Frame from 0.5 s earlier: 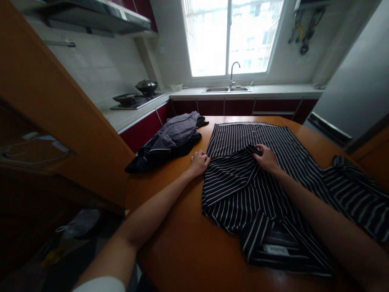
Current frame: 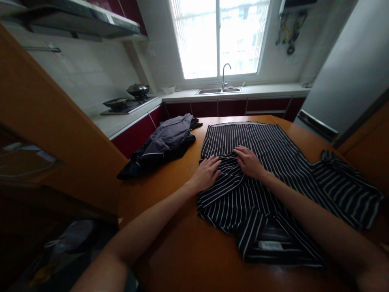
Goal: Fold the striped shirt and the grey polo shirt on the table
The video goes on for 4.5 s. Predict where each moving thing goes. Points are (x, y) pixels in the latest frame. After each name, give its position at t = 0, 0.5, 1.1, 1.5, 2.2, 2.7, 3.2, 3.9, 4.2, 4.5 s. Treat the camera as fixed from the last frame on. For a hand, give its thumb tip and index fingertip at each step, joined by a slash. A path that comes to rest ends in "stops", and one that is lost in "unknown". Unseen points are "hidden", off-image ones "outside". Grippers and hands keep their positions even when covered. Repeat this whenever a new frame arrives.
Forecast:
left hand: (219, 170)/(221, 162) (222, 175)/(222, 164) (223, 191)/(228, 176) (223, 253)/(235, 216) (220, 172)/(223, 163) (216, 168)/(217, 158) (214, 163)/(215, 159) (222, 159)/(215, 151) (219, 153)/(213, 146) (220, 157)/(215, 150)
right hand: (238, 159)/(232, 150) (238, 158)/(238, 152) (235, 164)/(233, 156) (235, 163)/(232, 156) (235, 162)/(233, 156) (239, 158)/(235, 152) (239, 157)/(238, 154) (244, 157)/(244, 152) stops

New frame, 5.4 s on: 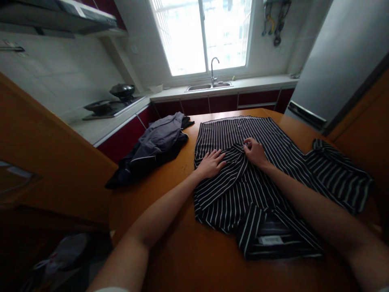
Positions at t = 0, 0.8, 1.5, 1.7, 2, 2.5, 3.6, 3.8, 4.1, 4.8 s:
black striped shirt: (253, 172) (253, 171) (244, 168) stops
left hand: (226, 162)/(226, 154) (233, 174)/(235, 163) (236, 182)/(242, 169) (236, 182)/(242, 169) (236, 182)/(242, 169) (237, 181)/(243, 169) (244, 154)/(241, 151) (244, 148)/(243, 144) (240, 148)/(242, 149) (249, 160)/(250, 152)
right hand: (244, 145)/(244, 143) (235, 153)/(230, 146) (239, 145)/(235, 140) (273, 133)/(273, 126) (317, 150)/(319, 142) (304, 135)/(302, 136) (312, 149)/(306, 149) (312, 149)/(305, 148) (309, 149)/(304, 149) (310, 145)/(301, 142)

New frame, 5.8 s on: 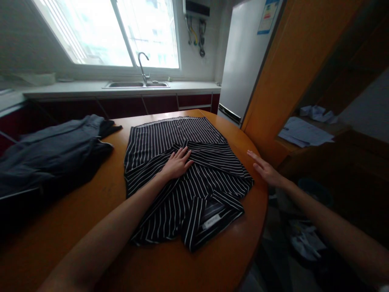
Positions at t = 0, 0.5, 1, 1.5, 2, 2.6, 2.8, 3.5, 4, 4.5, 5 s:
right hand: (252, 165)/(246, 153) (217, 148)/(218, 142) (217, 139)/(220, 136) (191, 162)/(192, 153) (193, 159)/(195, 151) stops

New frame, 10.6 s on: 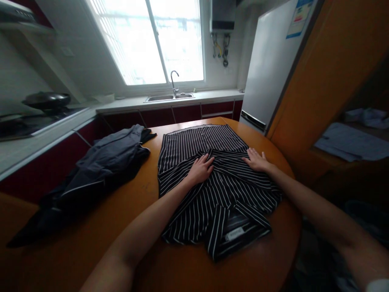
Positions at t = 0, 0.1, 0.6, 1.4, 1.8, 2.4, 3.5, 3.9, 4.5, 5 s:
left hand: (213, 166)/(214, 158) (213, 166)/(214, 158) (213, 166)/(214, 158) (218, 177)/(219, 164) (189, 226)/(192, 204) (210, 250)/(224, 234) (191, 202)/(191, 198) (182, 244)/(180, 236) (183, 238)/(180, 238) (202, 227)/(202, 214)
right hand: (242, 157)/(247, 150) (246, 156)/(250, 149) (253, 171)/(246, 160) (266, 207)/(251, 197) (265, 239)/(250, 211) (269, 226)/(255, 219) (246, 189)/(243, 182) (273, 208)/(271, 202) (273, 201)/(273, 204) (238, 216)/(230, 198)

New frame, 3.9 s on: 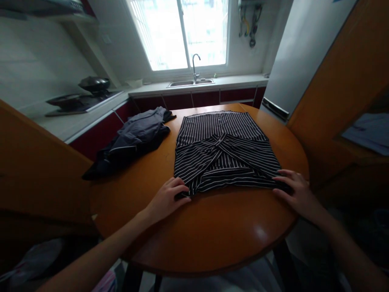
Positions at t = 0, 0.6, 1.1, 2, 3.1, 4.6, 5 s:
left hand: (190, 198)/(189, 193) (191, 193)/(188, 194) (207, 189)/(208, 181) (225, 200)/(233, 184) unknown
right hand: (275, 186)/(274, 182) (276, 181)/(277, 185) (240, 186)/(234, 172) (238, 196)/(234, 177) (240, 193)/(236, 177) stops

